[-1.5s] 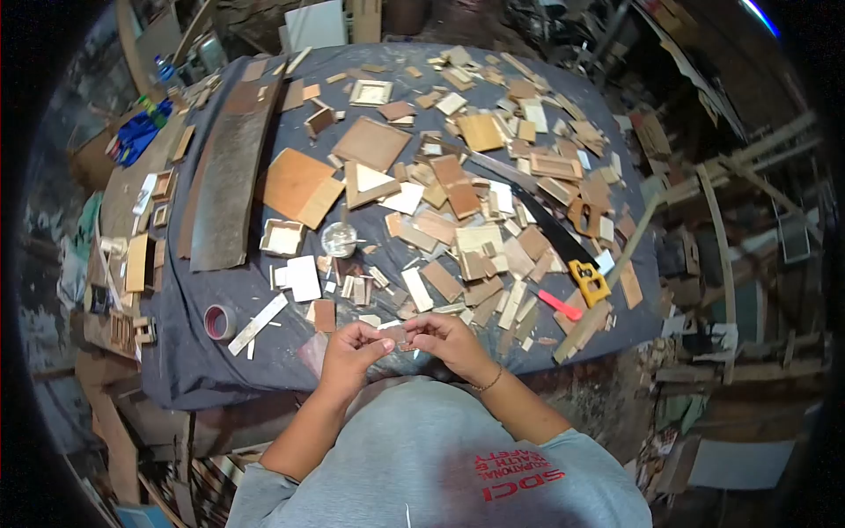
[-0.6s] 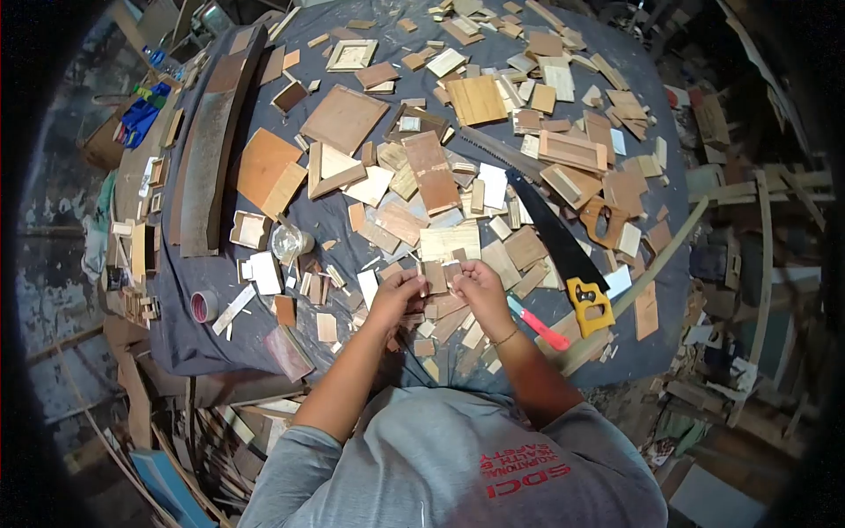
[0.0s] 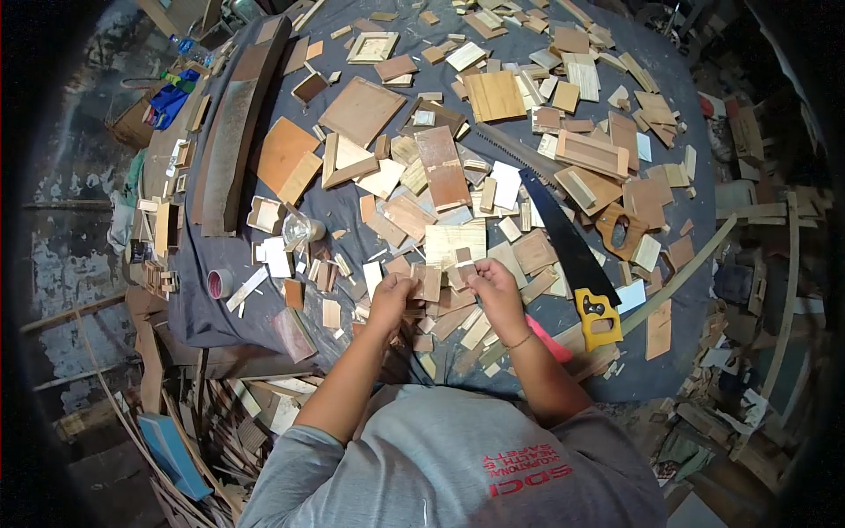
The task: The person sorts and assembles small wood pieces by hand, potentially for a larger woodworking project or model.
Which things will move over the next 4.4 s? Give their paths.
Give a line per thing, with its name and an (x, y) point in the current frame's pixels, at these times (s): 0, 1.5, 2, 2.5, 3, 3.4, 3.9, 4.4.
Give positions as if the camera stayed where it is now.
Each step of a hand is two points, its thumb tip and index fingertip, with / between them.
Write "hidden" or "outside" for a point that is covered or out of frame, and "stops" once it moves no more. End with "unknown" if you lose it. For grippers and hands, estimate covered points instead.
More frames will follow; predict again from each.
small wooden box assembly: (425, 282) (467, 380) (465, 392) (466, 401) (465, 410) (460, 420) stops
short wooden wall piece: (466, 273) (480, 394) (477, 409) (474, 422) (471, 436) (463, 448) stops
left hand: (413, 279)/(413, 283) (465, 428)/(466, 377) (457, 439)/(464, 397) (457, 443)/(468, 410) (456, 450)/(466, 417) (451, 462)/(462, 428) (448, 470)/(458, 442) (446, 469)/(459, 440)
right hand: (470, 278)/(468, 270) (492, 412)/(489, 413) (489, 424)/(485, 426) (487, 434)/(484, 436) (485, 450)/(481, 449) (479, 461)/(474, 459) (474, 464)/(468, 470) (470, 457)/(468, 460)

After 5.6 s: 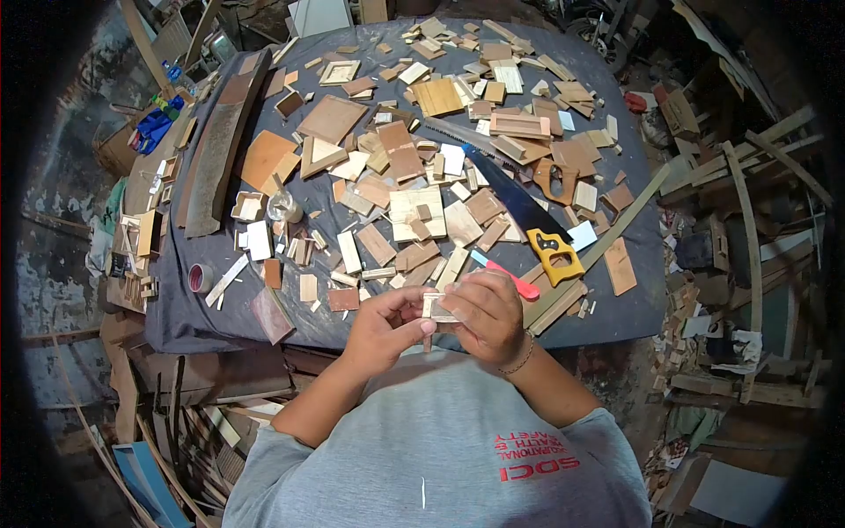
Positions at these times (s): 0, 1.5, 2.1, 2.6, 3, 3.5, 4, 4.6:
small wooden box assembly: (436, 309) (381, 304) (373, 288) (372, 239) (393, 230) (403, 206) stops
short wooden wall piece: (437, 296) (374, 285) (364, 272) (365, 225) (388, 213) (402, 195) (399, 188) hidden
small pale-edged wood piece: (424, 211) (424, 211) (420, 209) (415, 204) (431, 216) (475, 238) (454, 255) (312, 279)
left hand: (431, 325)/(436, 292) (359, 287)/(377, 283) (354, 284)/(366, 276) (353, 238)/(367, 232) (381, 236)/(392, 222) (393, 204)/(384, 199) (392, 224)/(389, 216) (317, 285)/(323, 281)
right hand: (452, 318)/(447, 299) (451, 263)/(455, 252) (417, 215)/(429, 204) (425, 222)/(428, 203) (443, 226)/(441, 216) (484, 248)/(482, 240) (461, 264)/(461, 254) (347, 296)/(350, 281)

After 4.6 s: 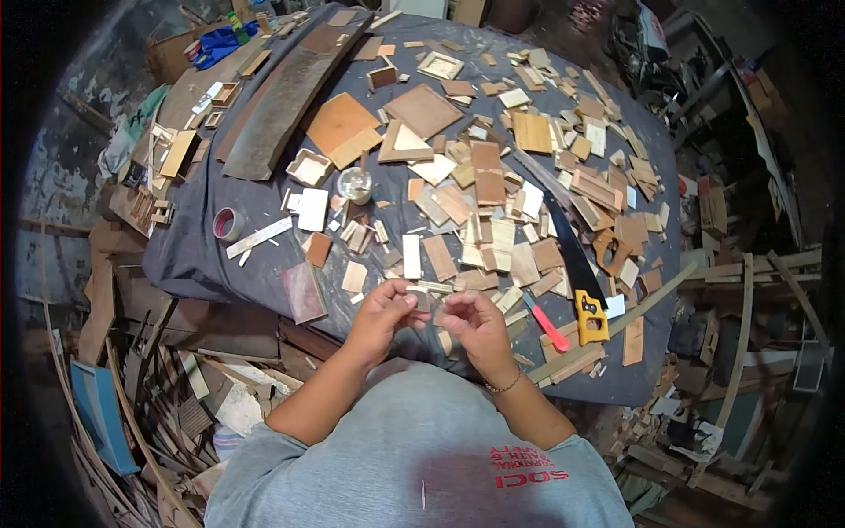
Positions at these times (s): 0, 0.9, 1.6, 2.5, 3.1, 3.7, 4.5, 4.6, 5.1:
small pale-edged wood piece: (417, 294) (269, 201) (276, 189) (251, 162) (238, 174) (246, 174) (244, 191) (251, 194) (354, 241)
wooden glue spreader stick: (362, 169) (376, 184) (360, 178) (335, 204) (312, 217) (350, 200) (369, 171) stops
left hand: (416, 300)/(419, 297) (288, 220)/(295, 220) (293, 209)/(299, 209) (277, 186)/(290, 180) (267, 193)/(280, 188) (272, 199)/(286, 197) (271, 217)/(276, 209) (278, 220)/(284, 211) (364, 260)/(366, 250)
right hand: (443, 320)/(448, 305) (368, 174)/(371, 172) (342, 174)/(342, 171) (317, 220)/(325, 210) (281, 246)/(277, 229) (328, 221)/(319, 204) (347, 180)/(346, 163) (336, 202)/(338, 181) (374, 271)/(378, 261)

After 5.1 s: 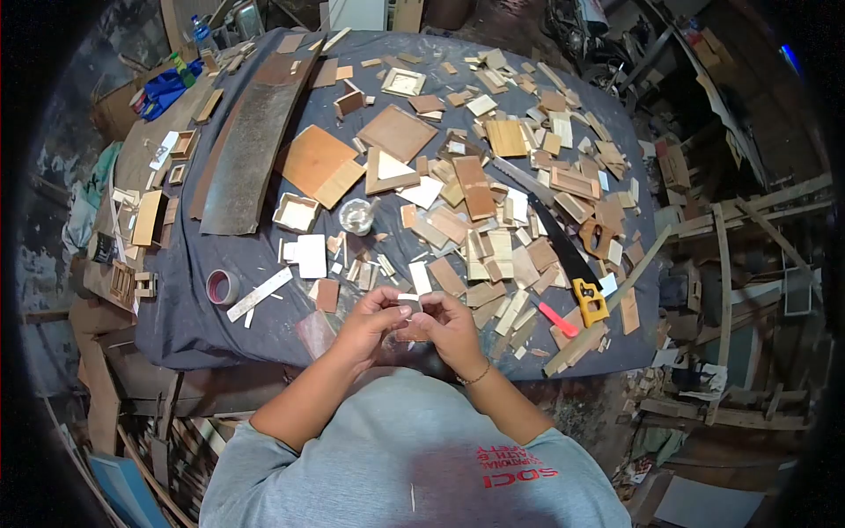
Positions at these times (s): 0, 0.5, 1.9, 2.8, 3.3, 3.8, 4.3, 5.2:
small wooden box assembly: (477, 247) (477, 247) (537, 283) (557, 318) (559, 327) (560, 336) (557, 335) (549, 329)
short wooden wall piece: hidden (501, 231) (550, 263) (573, 306) (575, 315) (577, 326) (575, 325) (565, 319)
small pale-edged wood piece: (408, 301) (516, 275) (584, 288) (586, 344) (585, 356) (587, 365) (581, 363) (578, 359)
left hand: (406, 310)/(403, 299) (474, 272)/(466, 262) (552, 287)/(546, 282) (580, 341)/(562, 314) (580, 354)/(569, 323) (580, 364)/(569, 333) (578, 363)/(567, 333) (567, 359)/(557, 329)
right hand: (416, 317)/(416, 306) (515, 280)/(515, 275) (586, 294)/(586, 283) (587, 350)/(594, 338) (585, 362)/(592, 350) (586, 371)/(592, 361) (579, 371)/(585, 356) (579, 363)/(584, 356)

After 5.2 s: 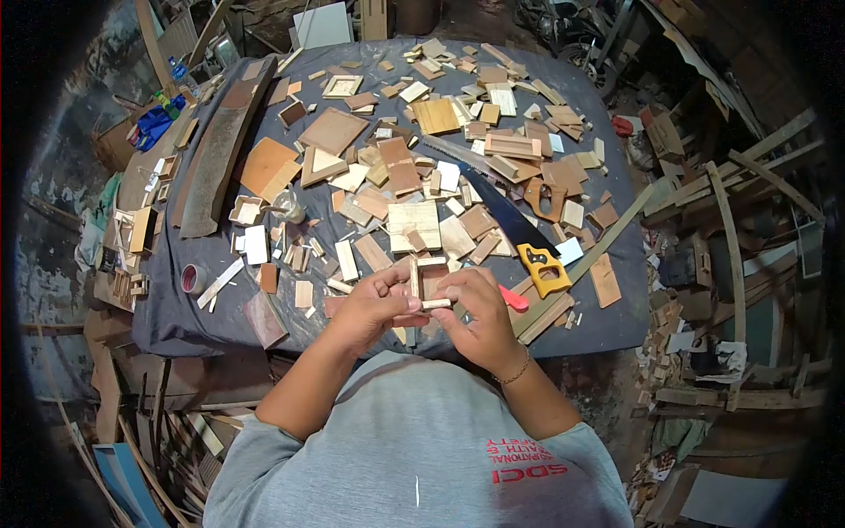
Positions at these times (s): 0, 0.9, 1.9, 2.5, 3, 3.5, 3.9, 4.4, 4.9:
small wooden box assembly: (430, 281) (426, 277) (419, 260) (365, 263) (336, 281) (338, 285) (396, 286) (424, 302) (427, 303)
short wooden wall piece: (432, 261) (425, 258) (418, 242) (358, 248) (326, 267) (329, 269) (393, 265) (422, 281) (427, 282)
small pale-edged wood piece: (436, 304) (432, 297) (424, 281) (401, 298) (391, 306) (397, 301) (423, 299) (431, 322) (433, 326)
left hand: (418, 303)/(425, 275) (416, 296)/(423, 272) (406, 280)/(412, 257) (360, 275)/(362, 260) (329, 291)/(330, 279) (332, 294)/(334, 280) (384, 301)/(390, 278) (412, 321)/(417, 289) (417, 324)/(419, 294)
right hand: (441, 310)/(442, 300) (439, 307)/(440, 285) (431, 290)/(430, 272) (441, 285)/(442, 274) (401, 307)/(404, 296) (398, 304)/(400, 298) (426, 308)/(432, 287) (435, 330)/(440, 304) (434, 334)/(437, 302)

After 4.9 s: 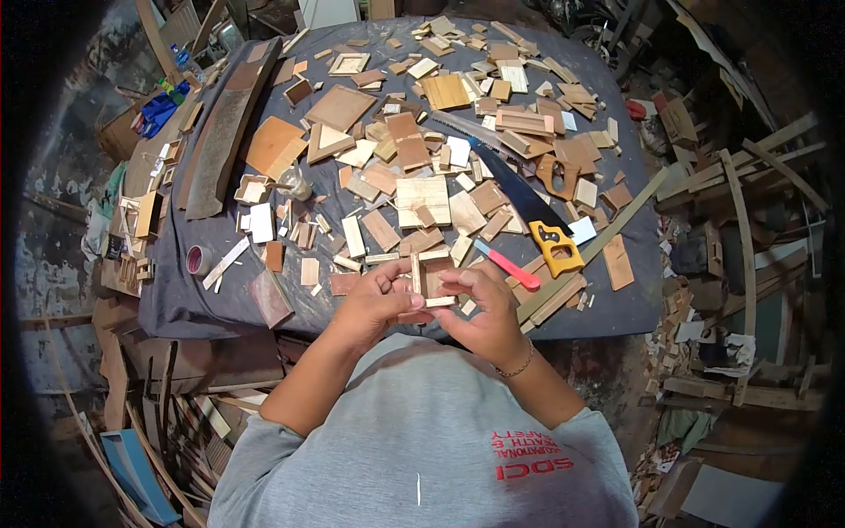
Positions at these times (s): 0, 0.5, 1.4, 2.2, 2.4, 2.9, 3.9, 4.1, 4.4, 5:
small wooden box assembly: (434, 277) (437, 266) (330, 279) (289, 275) (295, 267) (313, 267) (320, 270) stops
short wooden wall piece: (434, 255) (436, 244) (320, 265) (284, 260) (291, 251) (309, 249) (315, 251) stops
small pale-edged wood piece: (440, 301) (444, 290) (336, 295) (295, 293) (299, 288) (315, 288) (324, 290) stops
small brown wood block: (425, 216) (425, 216) (425, 216) (362, 220) (334, 236) (328, 259) (337, 264) stops
left hand: (423, 298)/(426, 268) (425, 288)/(431, 255) (321, 293)/(329, 264) (276, 284)/(284, 269) (280, 277)/(290, 260) (298, 275)/(307, 250) (306, 279)/(314, 248) stops
right hand: (441, 310)/(444, 275) (442, 304)/(452, 257) (439, 255)/(443, 242) (362, 236)/(362, 212) (337, 252)/(331, 235) (330, 263)/(336, 244) (339, 266)/(341, 259) (341, 267)/(342, 260) stops

